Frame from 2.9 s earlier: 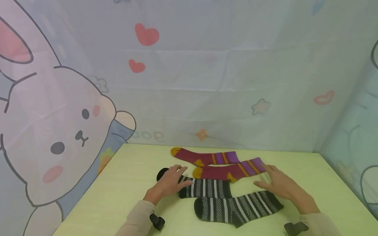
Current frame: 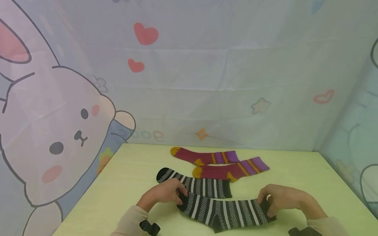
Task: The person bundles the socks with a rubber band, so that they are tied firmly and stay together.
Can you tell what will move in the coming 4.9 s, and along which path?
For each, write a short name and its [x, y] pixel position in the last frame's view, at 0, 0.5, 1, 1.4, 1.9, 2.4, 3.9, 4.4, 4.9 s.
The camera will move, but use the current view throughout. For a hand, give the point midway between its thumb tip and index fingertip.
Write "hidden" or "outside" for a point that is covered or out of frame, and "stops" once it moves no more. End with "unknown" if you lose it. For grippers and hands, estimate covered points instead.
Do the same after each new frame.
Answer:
black and white striped sock: [223, 214] [214, 216] stops
left hand: [184, 195] [174, 199] [172, 199] [172, 200] [172, 201] [172, 201] [164, 174] stops
right hand: [258, 204] [250, 208] [247, 208] [247, 209] [248, 211] [248, 210] [224, 180] [219, 179] [219, 183]

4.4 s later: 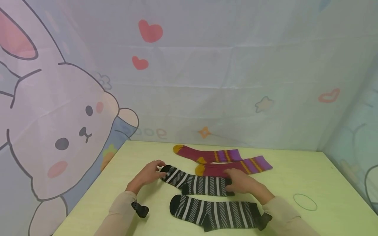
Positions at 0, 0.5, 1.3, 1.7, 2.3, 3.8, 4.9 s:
black and white striped sock: [197, 185] [196, 185] [197, 185] [196, 185] [195, 184] [212, 192] [215, 214]
left hand: [166, 166] [167, 168] [168, 171] [168, 171] [166, 169] [180, 175] [181, 193]
right hand: [221, 177] [221, 181] [222, 183] [222, 182] [222, 180] [244, 187] [253, 205]

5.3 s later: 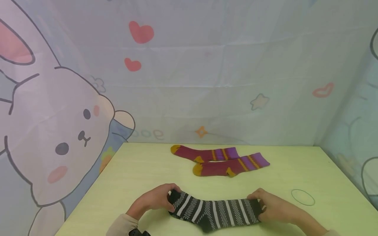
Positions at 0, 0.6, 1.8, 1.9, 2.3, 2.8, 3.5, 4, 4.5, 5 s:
left hand: [178, 196] [179, 196] [179, 189] [181, 186] [188, 171] [192, 163] [194, 162] [197, 161] stops
right hand: [249, 203] [248, 204] [248, 197] [249, 193] [251, 176] [250, 165] [255, 155] [251, 153] [253, 154] [255, 156]

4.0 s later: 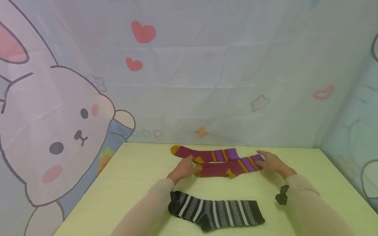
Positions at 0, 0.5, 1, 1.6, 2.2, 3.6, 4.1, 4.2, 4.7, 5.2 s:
maroon sock with purple cuff: [230, 168] [230, 168] [230, 169] [230, 170] [227, 169] [220, 176] [217, 181] [216, 182] [214, 196] [210, 203]
left hand: [197, 162] [197, 164] [197, 163] [198, 165] [197, 165] [188, 163] [184, 164] [183, 164] [180, 174] [174, 181]
right hand: [251, 154] [253, 155] [255, 158] [255, 156] [253, 157] [249, 161] [248, 166] [249, 167] [249, 175] [248, 185]

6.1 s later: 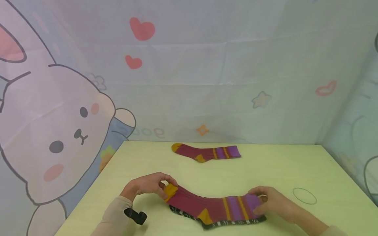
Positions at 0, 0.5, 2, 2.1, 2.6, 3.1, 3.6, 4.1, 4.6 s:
left hand: [173, 188] [173, 188] [172, 188] [172, 189] [171, 191] [171, 191] [172, 190] [170, 182] [173, 161]
right hand: [246, 197] [247, 205] [248, 209] [248, 209] [248, 209] [248, 210] [249, 208] [246, 194] [236, 165]

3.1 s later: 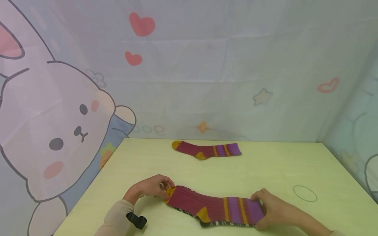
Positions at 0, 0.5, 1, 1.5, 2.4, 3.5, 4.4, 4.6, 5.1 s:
left hand: [172, 189] [173, 188] [170, 180] [173, 158] [176, 140] [177, 142] [178, 146] stops
right hand: [249, 207] [249, 206] [246, 192] [236, 163] [230, 140] [232, 143] [231, 146] stops

